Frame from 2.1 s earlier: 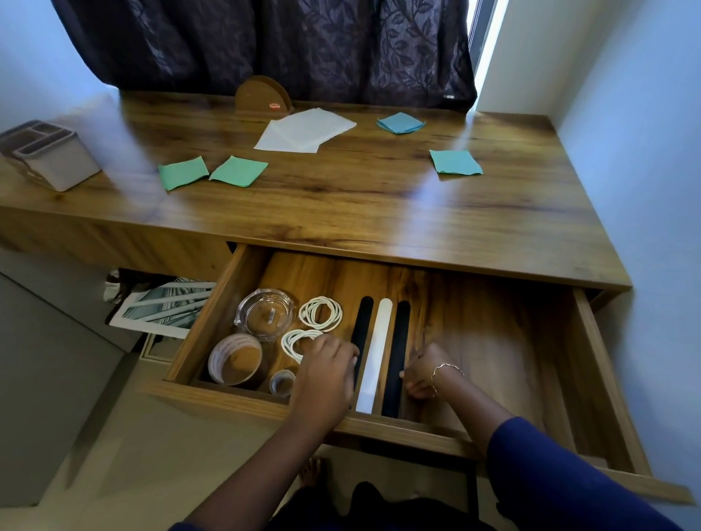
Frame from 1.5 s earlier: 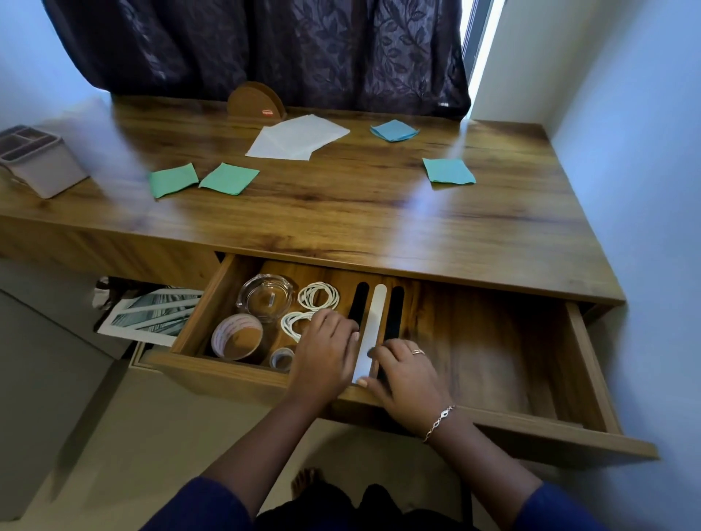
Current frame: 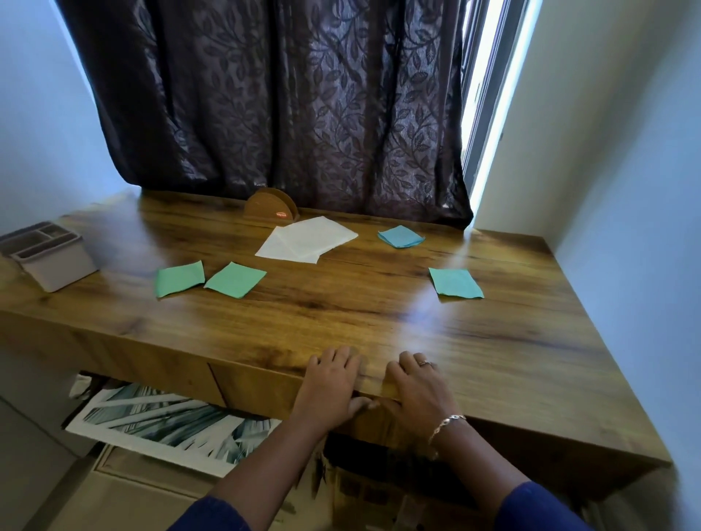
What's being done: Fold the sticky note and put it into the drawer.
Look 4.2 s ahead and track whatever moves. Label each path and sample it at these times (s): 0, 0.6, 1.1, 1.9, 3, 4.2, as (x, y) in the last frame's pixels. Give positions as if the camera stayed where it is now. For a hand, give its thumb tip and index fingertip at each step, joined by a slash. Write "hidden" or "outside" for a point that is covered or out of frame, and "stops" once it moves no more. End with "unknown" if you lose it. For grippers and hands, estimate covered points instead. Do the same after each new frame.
wide wooden drawer: (411, 429) hidden hidden (372, 404) stops
mint green sticky note with scribble: (455, 282) (455, 282) (452, 282) (451, 361) (458, 374) (458, 374)
left hand: (373, 391)/(359, 350) (428, 313)/(423, 283) (438, 311)/(445, 289) (432, 406)/(439, 372) (390, 280)/(386, 256) (381, 233)/(379, 231)
right hand: (375, 408)/(392, 385) (475, 284)/(476, 286) (469, 277)/(476, 280) (469, 363)/(475, 361) (423, 262)/(424, 261) (415, 244)/(419, 237)

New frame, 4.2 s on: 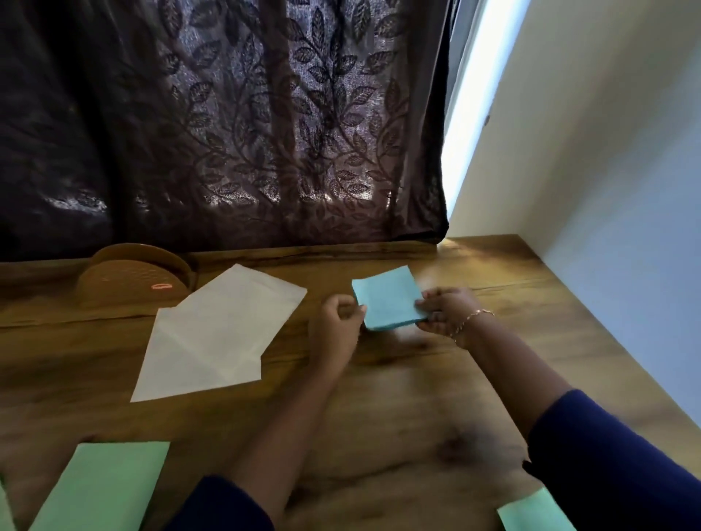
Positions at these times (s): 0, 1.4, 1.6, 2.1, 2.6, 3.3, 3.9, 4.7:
blue sticky note pad: (390, 298) outside outside stops
light green curled sticky note: (4, 512) (4, 512) (4, 512) (9, 515) (32, 511) (115, 509) (395, 438) (422, 448)
green flat sticky note: (104, 487) (104, 487) (104, 487) (104, 487) (122, 489) (226, 483) (490, 423) (495, 430)
left hand: (360, 303)/(351, 294) outside outside outside outside (47, 504)/(54, 485) (369, 426)/(380, 414) (398, 417)/(398, 415)
right hand: (415, 308)/(419, 297) outside outside (111, 495)/(117, 481) (113, 471)/(139, 417) (239, 456)/(243, 438) (519, 423)/(515, 412) (521, 407)/(535, 404)

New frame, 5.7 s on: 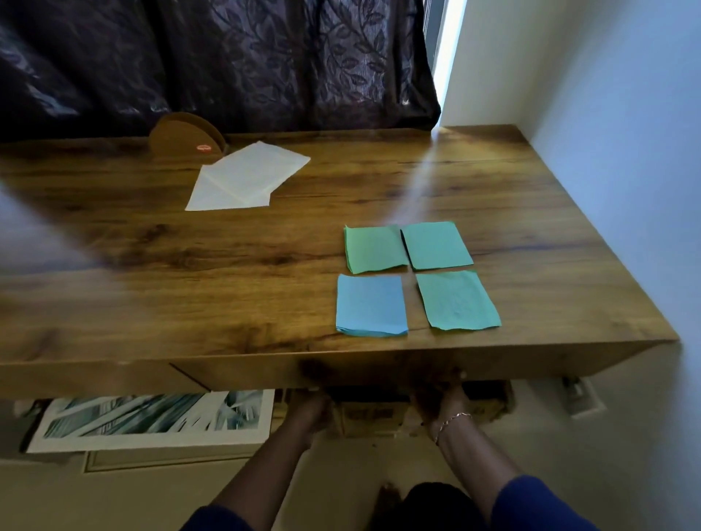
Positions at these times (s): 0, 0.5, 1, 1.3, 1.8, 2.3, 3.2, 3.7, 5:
wide wooden drawer: (405, 367) (406, 376) (413, 448) (418, 482) outside outside outside stops
mint green sticky note with scribble: (457, 300) (457, 300) (457, 300) (457, 300) (457, 300) (457, 300) (457, 300) (448, 304) outside
blue sticky note pad: (371, 304) (371, 304) (371, 304) (371, 304) (371, 304) (371, 304) (371, 304) (379, 307) outside
left hand: (332, 396)/(337, 398) (323, 401)/(326, 397) (387, 478)/(389, 466) (378, 504)/(388, 494) outside outside (342, 307)/(321, 307) (346, 299)/(331, 287) outside/(480, 508)
right hand: (449, 368)/(424, 371) (476, 384)/(438, 378) (422, 480)/(419, 487) (430, 490)/(439, 503) outside outside (497, 303)/(496, 303) (463, 294)/(488, 288) outside

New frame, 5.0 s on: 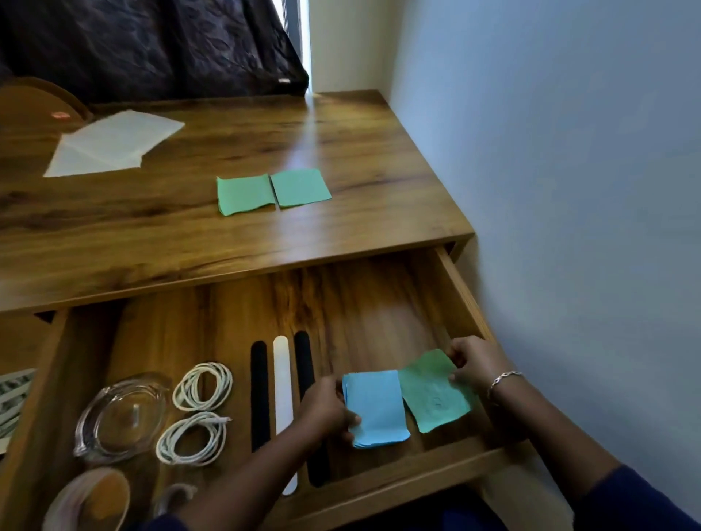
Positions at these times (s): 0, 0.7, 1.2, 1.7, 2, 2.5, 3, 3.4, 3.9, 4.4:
mint green sticky note with scribble: (435, 390) (425, 414) (425, 415) (433, 407) stops
blue sticky note pad: (375, 407) (376, 429) (377, 429) (372, 417) stops
light green curled sticky note: (244, 194) (244, 194) (244, 194) (244, 194) (244, 194) (248, 194) (251, 195) (292, 244) (353, 352) (358, 357)
green flat sticky note: (300, 187) (300, 187) (300, 187) (300, 187) (300, 187) (296, 187) (307, 184) (356, 228) (409, 333) (402, 342)
left hand: (360, 413)/(347, 382) (366, 454)/(398, 407) (369, 453)/(402, 408) (294, 287)/(292, 270) (229, 206)/(219, 203) (238, 205)/(211, 207) (225, 211)/(219, 213) (273, 266)/(271, 263) (333, 363)/(328, 361) (362, 370)/(356, 342)
right hand: (449, 377)/(446, 370) (444, 430)/(412, 389) (442, 419)/(417, 384) (389, 308)/(386, 300) (332, 202)/(325, 200) (307, 191)/(330, 184) (326, 188)/(334, 191) (380, 236)/(376, 232) (439, 333)/(428, 323) (423, 340)/(415, 315)

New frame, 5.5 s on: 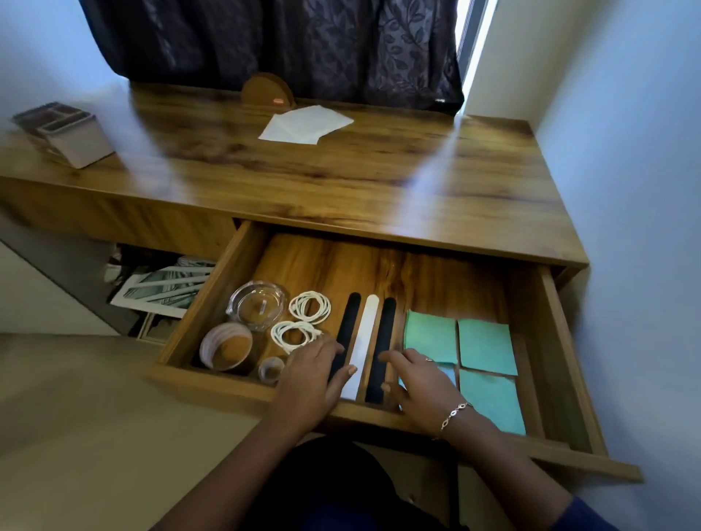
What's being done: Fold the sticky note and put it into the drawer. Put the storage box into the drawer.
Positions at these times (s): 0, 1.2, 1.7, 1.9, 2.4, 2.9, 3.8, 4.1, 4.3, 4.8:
wide wooden drawer: (386, 356) (387, 304) (390, 259) (388, 252) (166, 211) stops
wooden drawer with notebooks and pens: (115, 219) (115, 219) (115, 219) (115, 219) (115, 219) (115, 219) (115, 219) (115, 219) (115, 219) (121, 236)
left hand: (359, 360)/(347, 341) (374, 296)/(358, 257) (372, 248)/(374, 219) (368, 252)/(371, 230) (373, 223)/(376, 204) (300, 197)/(295, 203) (68, 195)/(77, 188) (63, 220)/(69, 221) (69, 234)/(82, 237) (78, 226)/(112, 239)
right hand: (380, 374)/(374, 345) (382, 312)/(383, 283) (407, 279)/(400, 240) (403, 266)/(396, 230) (380, 229)/(390, 217) (315, 216)/(321, 202) (109, 193)/(114, 177) (112, 208)/(113, 195) (107, 198)/(109, 190) (100, 183)/(110, 184)

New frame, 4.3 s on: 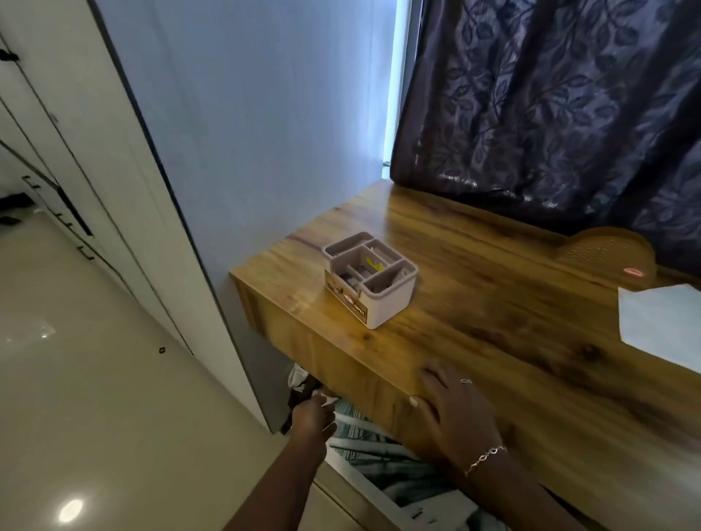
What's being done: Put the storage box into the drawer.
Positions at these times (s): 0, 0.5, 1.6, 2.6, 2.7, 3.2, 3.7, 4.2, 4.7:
wooden drawer with notebooks and pens: (350, 381) (361, 399) (352, 425) (272, 494) (292, 469) stops
beige compartment storage box: (370, 278) (370, 278) (370, 278) (370, 278) (370, 278) (370, 278) (393, 291) (469, 432) outside
left hand: (322, 397)/(331, 400) (319, 365)/(341, 381) (340, 420)/(341, 426) (273, 506)/(267, 512) (286, 438)/(284, 447) (315, 227)/(324, 242) (343, 224)/(364, 260) (437, 343)/(444, 343) (417, 521)/(422, 511)
right hand: (413, 405)/(414, 385) (410, 377)/(412, 370) (382, 446)/(382, 457) outside (313, 510)/(305, 524) (391, 287)/(393, 295) (429, 278)/(420, 289) (482, 497)/(496, 504) outside

